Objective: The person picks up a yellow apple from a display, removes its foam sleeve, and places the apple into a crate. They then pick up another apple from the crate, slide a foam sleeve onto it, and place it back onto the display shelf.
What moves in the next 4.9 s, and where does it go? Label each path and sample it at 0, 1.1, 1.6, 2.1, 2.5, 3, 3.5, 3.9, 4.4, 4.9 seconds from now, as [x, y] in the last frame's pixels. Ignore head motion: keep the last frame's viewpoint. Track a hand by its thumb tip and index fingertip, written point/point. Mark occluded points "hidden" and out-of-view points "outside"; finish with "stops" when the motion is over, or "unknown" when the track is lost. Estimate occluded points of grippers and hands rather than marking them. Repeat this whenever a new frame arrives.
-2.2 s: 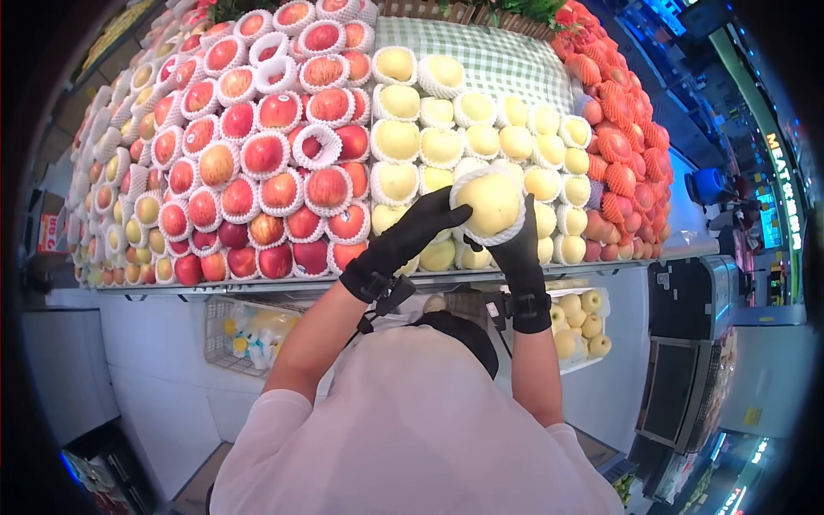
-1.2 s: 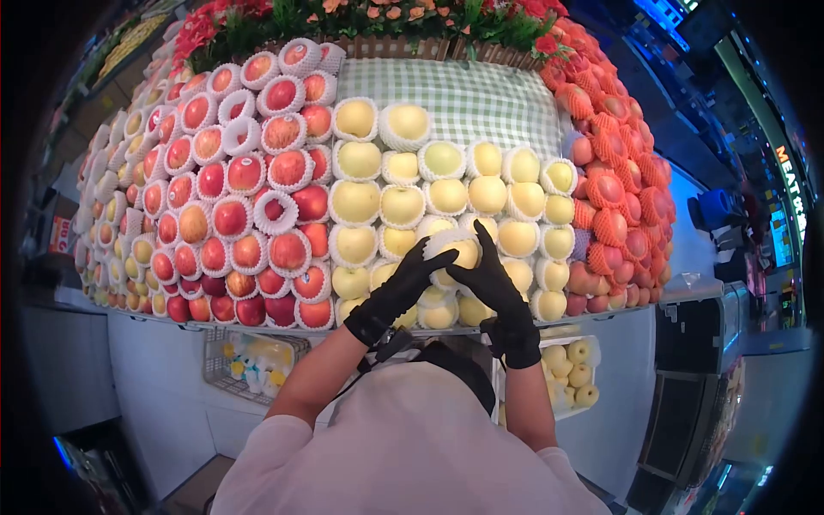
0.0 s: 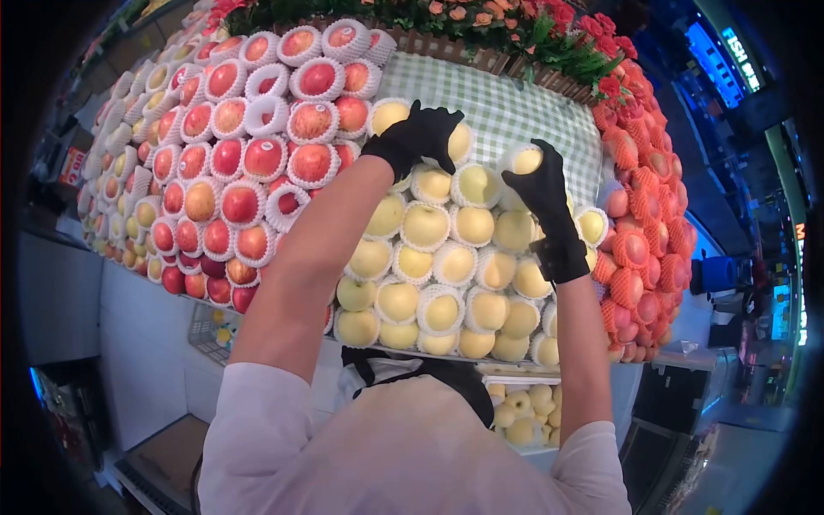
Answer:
yellow apple in white foam sleeve: [524, 162] [492, 141] [490, 140] [492, 142] [496, 141] [490, 136] [494, 143] stops
left hand: [447, 172]/[461, 116] [423, 159]/[432, 106] [424, 161]/[420, 110] [431, 165]/[417, 115] [405, 216]/[392, 185] [386, 265]/[373, 234] [390, 273]/[383, 247] [378, 287]/[373, 273] [382, 288]/[368, 304] [403, 317]/[386, 327]
right hand: [506, 175]/[535, 142] [481, 137]/[498, 123] [480, 138]/[497, 118] [489, 131]/[506, 117] [487, 142]/[507, 121] [471, 155]/[496, 118] [497, 143]/[511, 128] [543, 200]/[528, 217] [514, 349]/[516, 349] [523, 397]/[516, 399]

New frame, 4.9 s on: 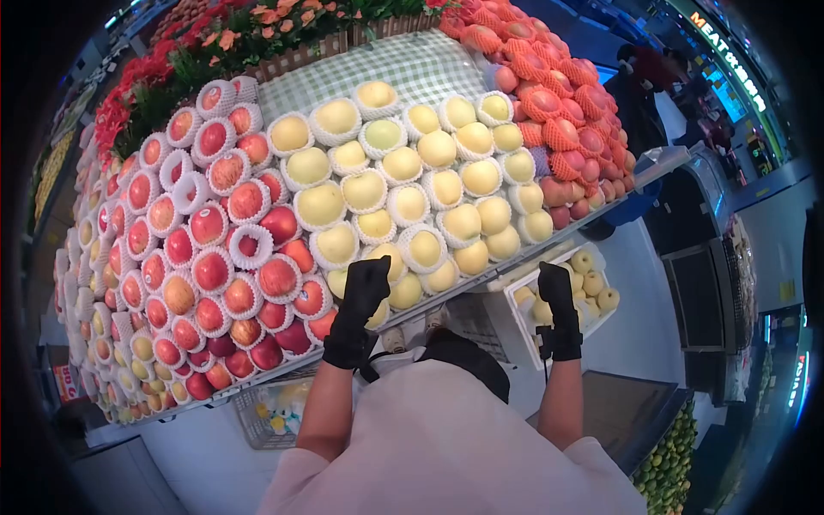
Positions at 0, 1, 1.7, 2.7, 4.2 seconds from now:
large yellow apple: [608, 299] [608, 299] [608, 299] [605, 293] [570, 319]
left hand: [389, 263]/[384, 283] [481, 282]/[467, 297] [536, 295]/[533, 305] [531, 327]/[528, 327] [575, 339]/[565, 300]
right hand: [541, 273]/[537, 278] [553, 326]/[556, 332] [593, 333]/[602, 323] [601, 301]/[615, 286] [574, 315]/[564, 287]

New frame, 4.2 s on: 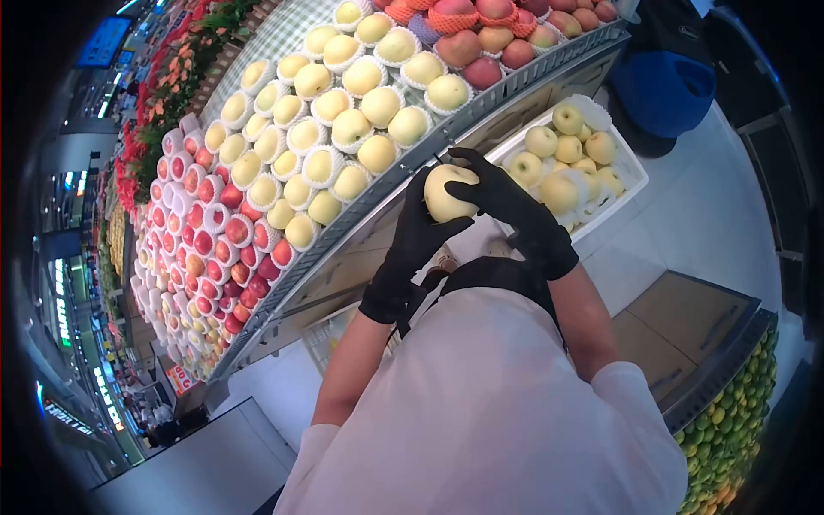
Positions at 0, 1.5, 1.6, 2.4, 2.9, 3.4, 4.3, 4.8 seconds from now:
large yellow apple: [451, 193] [417, 172] [422, 166] [435, 156] [419, 158] [425, 153] [420, 157] [400, 177]
left hand: [469, 221]/[437, 170] [399, 189]/[405, 167] [399, 181]/[400, 163] [419, 184]/[408, 145] [401, 174]/[404, 151] [414, 172]/[404, 148] [414, 153]/[424, 142] [388, 192]/[399, 163]
right hand: [450, 187]/[452, 153] [440, 168]/[430, 154] [444, 161]/[436, 147] [455, 163]/[450, 133] [441, 171]/[437, 138] [435, 170]/[448, 126] [449, 192]/[450, 136] [573, 196]/[562, 180]

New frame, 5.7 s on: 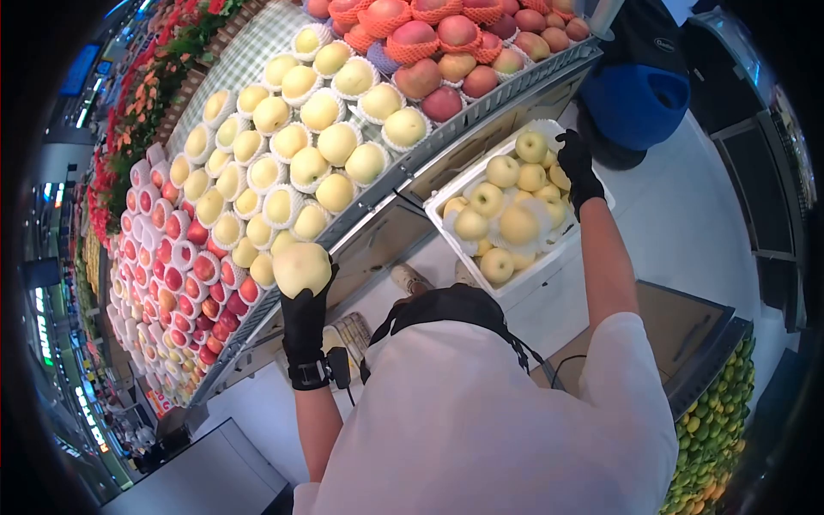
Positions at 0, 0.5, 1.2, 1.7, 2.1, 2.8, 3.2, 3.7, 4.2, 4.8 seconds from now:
large yellow apple: [301, 269] [294, 270] [262, 238] [237, 246] [223, 252] [212, 263] [207, 264] [212, 249] [213, 226] [214, 224]
white foam net sleeve: [550, 131] [555, 134] [474, 123] [271, 196] [246, 226] [202, 246] [197, 250] [193, 251] [180, 246] [175, 249]
left hand: [304, 292]/[300, 255] [297, 290]/[293, 257] [269, 254]/[255, 225] [237, 257]/[237, 232] [223, 267]/[228, 240] [213, 283]/[216, 247] [211, 276]/[207, 247] [201, 256]/[203, 240] [200, 251]/[203, 234] [210, 250]/[196, 235]
right hand: [564, 151]/[556, 140] [558, 149]/[562, 145] [498, 136]/[502, 120] [312, 187]/[321, 163] [298, 218]/[280, 189] [232, 228]/[242, 223] [226, 227]/[234, 222] [220, 238]/[230, 222] [223, 237]/[232, 214] [210, 238]/[218, 210]

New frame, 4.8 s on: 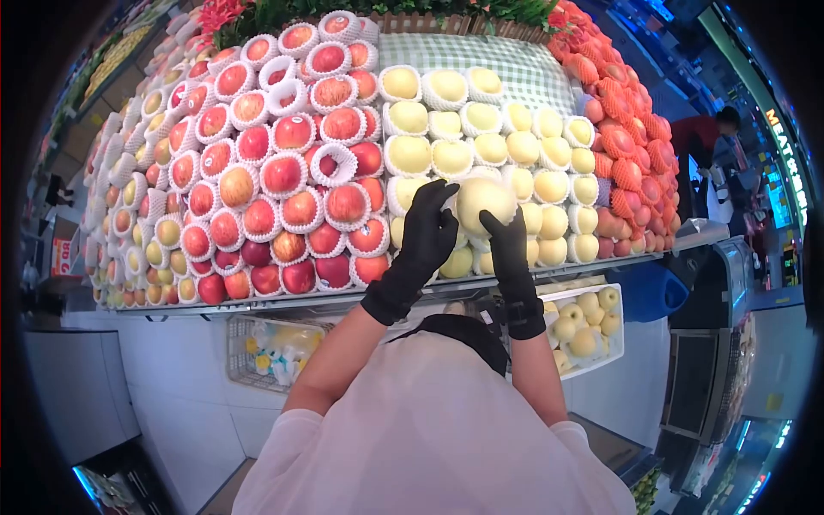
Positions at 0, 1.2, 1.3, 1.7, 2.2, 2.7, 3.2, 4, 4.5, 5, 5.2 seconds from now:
large yellow apple: [487, 203] [469, 212] [470, 214] [455, 201] [453, 208] [468, 196] [451, 196] [482, 195] [476, 198] [515, 187] [532, 177]
white foam net sleeve: [484, 197] [469, 197] [470, 203] [455, 205] [453, 210] [481, 197] [445, 200] [486, 196] [476, 200] [510, 186] [525, 176]
left hand: [446, 216]/[455, 189] [463, 243]/[447, 180] [465, 249]/[450, 184] [442, 197]/[449, 180] [446, 211]/[455, 193] [460, 214]/[445, 176] [470, 226]/[456, 177] [451, 191]/[456, 182] [454, 191]/[465, 177] [493, 185]/[496, 170] [514, 180]/[510, 162]
right hand: [481, 214]/[494, 195] [496, 212]/[497, 187] [498, 215]/[498, 187] [488, 207]/[482, 187] [484, 211]/[479, 188] [490, 211]/[498, 185] [487, 226]/[493, 194] [506, 210]/[516, 176] [499, 212]/[506, 186] [496, 210]/[532, 165] [514, 194]/[542, 153]

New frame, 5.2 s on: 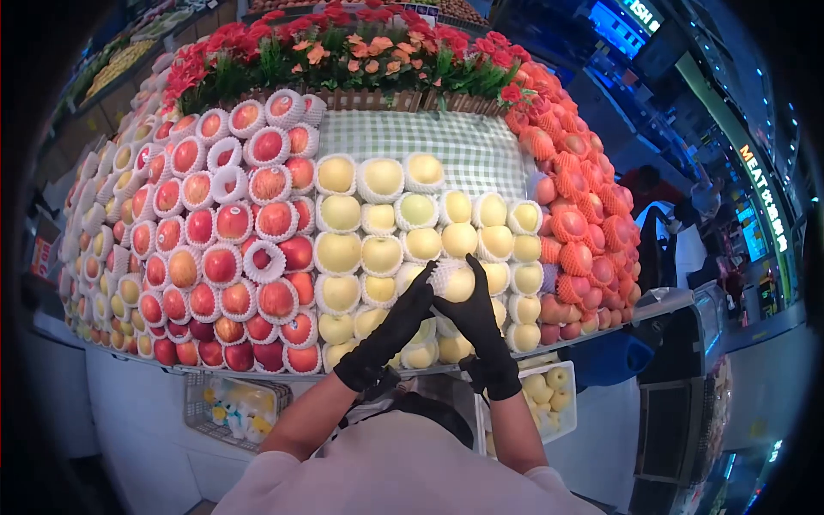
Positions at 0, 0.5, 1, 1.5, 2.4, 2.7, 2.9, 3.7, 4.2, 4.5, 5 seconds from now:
large yellow apple: [455, 282] [498, 220] [474, 162] [463, 171] stops
white foam net sleeve: [448, 281] [491, 224] [470, 167] [460, 174] stops
left hand: [430, 290]/[433, 267] [410, 268]/[409, 252] [391, 274]/[395, 260] [375, 284]/[379, 269] [318, 317]/[318, 318] [346, 329]/[342, 342] [366, 331]/[356, 347] [468, 393]/[461, 410] [498, 414]/[499, 426] [497, 427]/[494, 428] [485, 429]/[483, 427]
right hand: [432, 301]/[468, 256] [487, 228]/[507, 200] [459, 165]/[480, 150] [454, 165]/[471, 155] [504, 332]/[505, 332] [509, 362]/[508, 363] [511, 375]/[509, 373] [541, 441]/[541, 435] [541, 442]/[541, 442] [544, 438]/[547, 434] [507, 415]/[506, 402]

